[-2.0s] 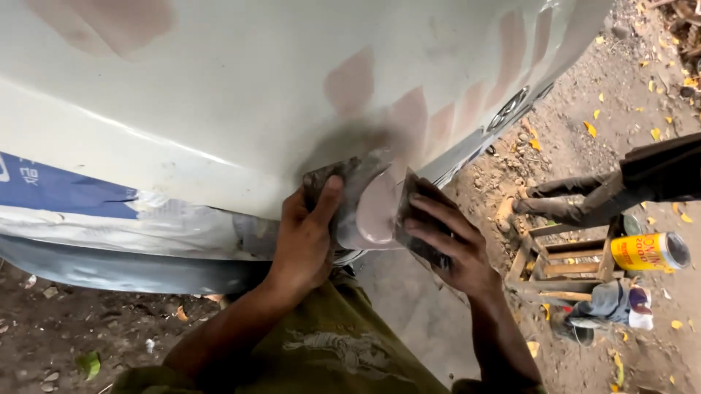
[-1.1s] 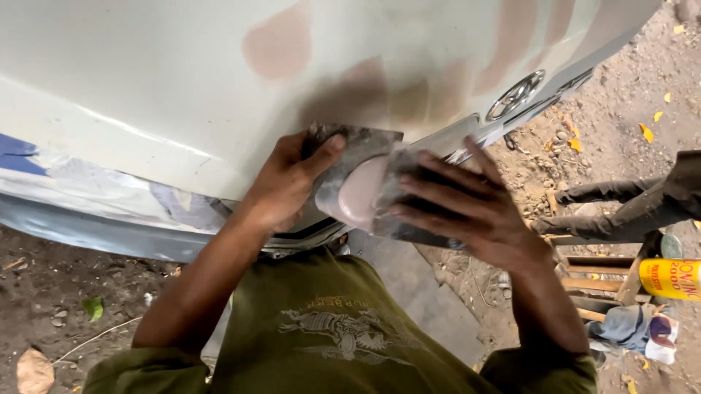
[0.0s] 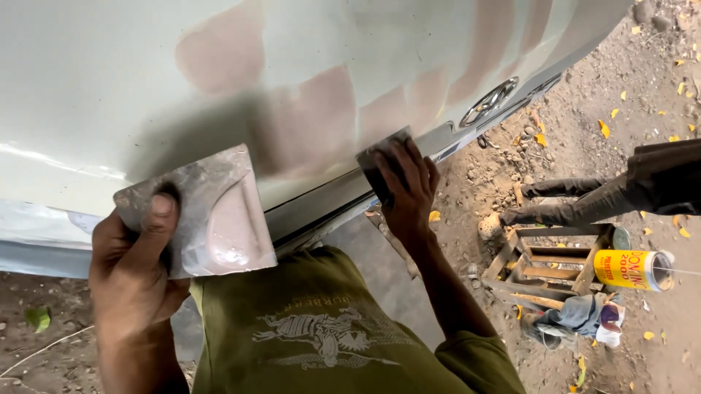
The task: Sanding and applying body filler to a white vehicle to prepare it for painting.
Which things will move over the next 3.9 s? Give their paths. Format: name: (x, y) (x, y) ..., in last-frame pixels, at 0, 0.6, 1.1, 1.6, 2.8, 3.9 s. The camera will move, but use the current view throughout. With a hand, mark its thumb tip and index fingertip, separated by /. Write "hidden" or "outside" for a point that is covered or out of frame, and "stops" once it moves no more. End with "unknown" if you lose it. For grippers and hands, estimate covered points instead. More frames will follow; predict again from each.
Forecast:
metal plate loaded with pink filler: (203, 214) (217, 216) (214, 218) (222, 213) (376, 200) (340, 218)
dark metal filler spreader: (389, 164) (398, 122) (425, 151) (429, 100) (465, 216) (468, 14)
left hand: (158, 198)/(178, 206) (181, 200)/(198, 197) (180, 202)/(197, 202) (188, 195)/(201, 205) (357, 167)/(361, 188) (325, 196)/(319, 225)
right hand: (383, 173)/(379, 154) (400, 145)/(382, 113) (407, 154)/(403, 136) (434, 117)/(417, 87) (457, 241)/(444, 219) (498, 35)/(456, 4)

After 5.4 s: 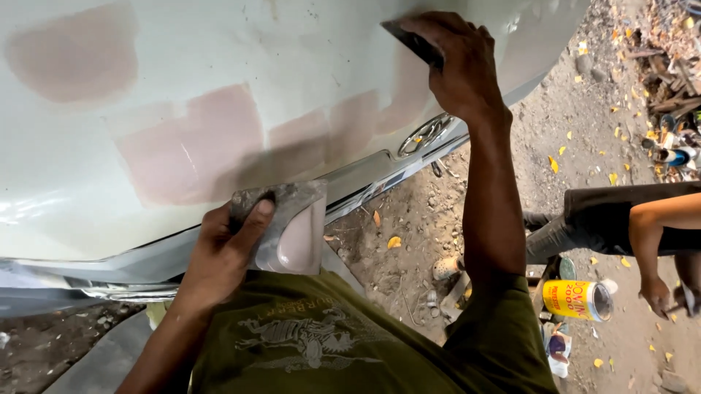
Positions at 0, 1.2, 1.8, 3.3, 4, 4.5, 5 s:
metal plate loaded with pink filler: (282, 227) (281, 224) (279, 224) (324, 222) (339, 229) (337, 229) (348, 210)
dark metal filler spreader: (414, 42) (448, 43) (430, 104) (451, 184) (493, 64) (452, 137) (459, 200)
left hand: (265, 207)/(262, 233) (266, 204)/(268, 224) (266, 205)/(272, 217) (320, 200)/(328, 208) (333, 208)/(313, 232) (329, 210)/(324, 222) (342, 183)/(343, 194)
right hand: (443, 66)/(406, 28) (464, 56)/(440, 27) (437, 121)/(417, 92) (449, 198)/(424, 185) (502, 80)/(488, 52) (449, 147)/(446, 126) (471, 215)/(451, 190)

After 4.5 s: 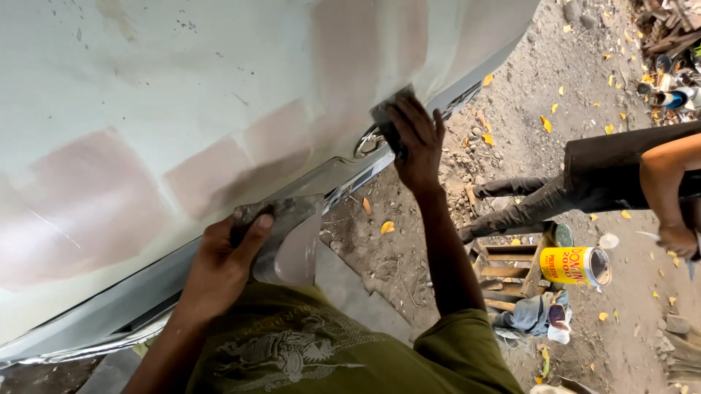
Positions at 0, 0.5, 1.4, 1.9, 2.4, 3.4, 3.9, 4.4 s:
metal plate loaded with pink filler: (282, 239) (290, 217) (271, 239) (276, 246) (299, 243) (316, 226) (276, 241) (279, 240)
dark metal filler spreader: (399, 119) (406, 188) (408, 23) (401, 88) (408, 148) (383, 236) (431, 29) (423, 100)
left hand: (268, 221)/(269, 232) (277, 190)/(285, 200) (257, 218)/(254, 242) (261, 225)/(267, 237) (288, 224)/(291, 230) (308, 198)/(306, 212) (261, 219)/(260, 237) (266, 218)/(271, 225)
right hand: (399, 130)/(390, 109) (422, 200)/(393, 180) (437, 43)/(402, 8) (415, 101)/(389, 76) (413, 161)/(400, 140) (393, 244)/(369, 240) (450, 45)/(425, 17) (430, 117)/(414, 87)

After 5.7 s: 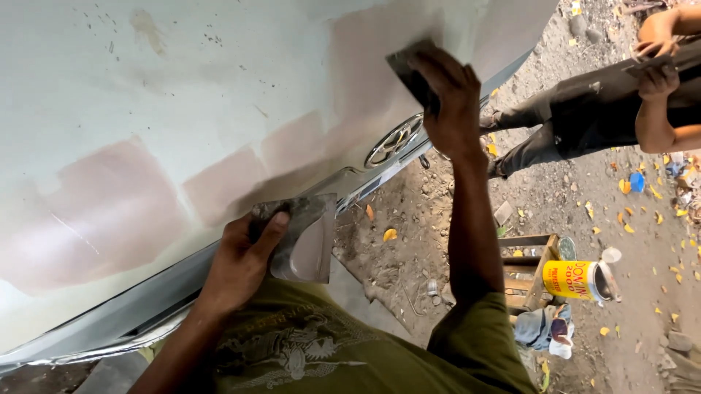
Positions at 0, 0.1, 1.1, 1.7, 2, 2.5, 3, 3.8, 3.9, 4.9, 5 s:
metal plate loaded with pink filler: (296, 236) (296, 238) (289, 240) (313, 228) (290, 245) (246, 239) (239, 270) (104, 209) (42, 183) outside outside
dark metal filler spreader: (417, 76) (411, 99) (434, 80) (374, 239) (348, 237) (292, 284) (288, 297) (282, 157) (313, 46) outside outside
left hand: (284, 217)/(282, 231) (281, 217)/(287, 225) (274, 221)/(277, 234) (290, 214)/(303, 220) (258, 227)/(271, 237) (241, 248)/(245, 210) (214, 267)/(237, 270) (43, 146)/(94, 179) outside/(11, 161) outside outside
right hand: (430, 92)/(408, 62) (418, 120)/(401, 87) (433, 81)/(420, 67) (373, 229)/(363, 214) (357, 238)/(336, 226) (290, 283)/(265, 273) (285, 313)/(273, 310) (272, 177)/(235, 141) (280, 76)/(267, 18) outside outside

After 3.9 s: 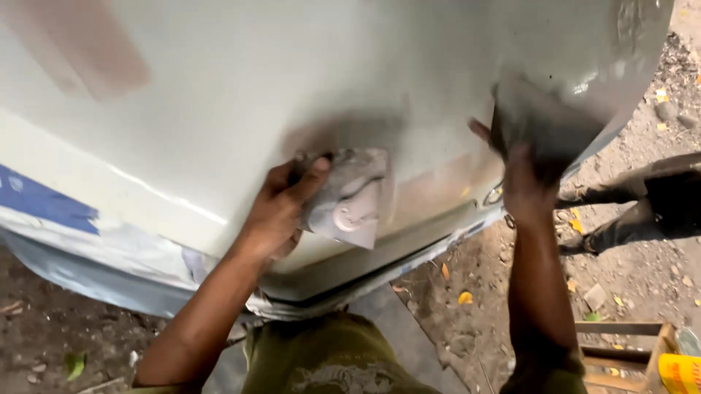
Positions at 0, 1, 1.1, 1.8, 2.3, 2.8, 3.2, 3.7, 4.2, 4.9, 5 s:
metal plate loaded with pink filler: (345, 195) (252, 137) (245, 129) (238, 114) (128, 15) outside outside outside outside outside outside
dark metal filler spreader: (542, 126) outside outside outside outside outside outside outside outside outside outside
left hand: (321, 160)/(330, 178) (219, 105)/(246, 121) (213, 102)/(242, 115) (198, 87)/(225, 102) (62, 25)/(92, 16) outside outside outside outside outside outside
right hand: (504, 142)/(507, 104) outside outside outside outside outside outside outside (9, 127)/outside outside outside

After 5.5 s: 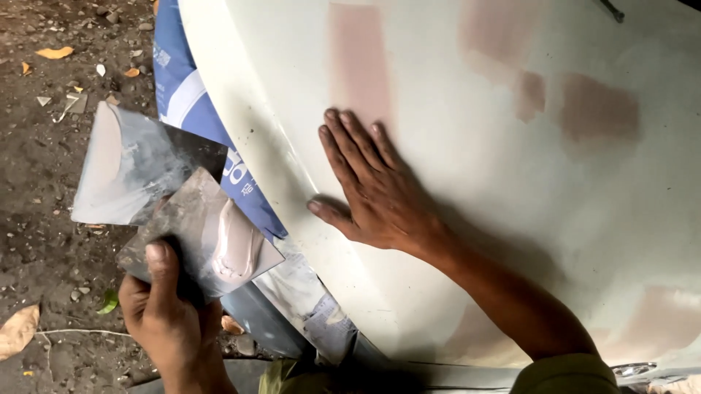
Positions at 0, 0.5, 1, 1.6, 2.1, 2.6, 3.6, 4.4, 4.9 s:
metal plate loaded with pink filler: (202, 239) (392, 354) (355, 294) (281, 271) (267, 264) (315, 262) (249, 249) (247, 249) (243, 248)
dark metal filler spreader: (142, 164) (394, 262) (451, 324) (396, 145) (389, 205) (375, 271) (420, 73) (449, 71) (433, 123)
left hand: (152, 246)/(172, 260) (365, 312)/(381, 297) (333, 269)/(352, 266) (254, 259)/(272, 254) (238, 247)/(255, 246) (288, 234)/(308, 238) (220, 237)/(235, 239) (218, 240)/(234, 242) (215, 237)/(232, 236)
right hand: (313, 209)/(329, 130) (451, 252)/(416, 221) (474, 320)/(438, 319) (425, 161)/(374, 130) (418, 215)/(369, 180) (396, 284)/(348, 291) (442, 85)/(426, 58) (461, 86)/(420, 51) (442, 64)/(447, 45)

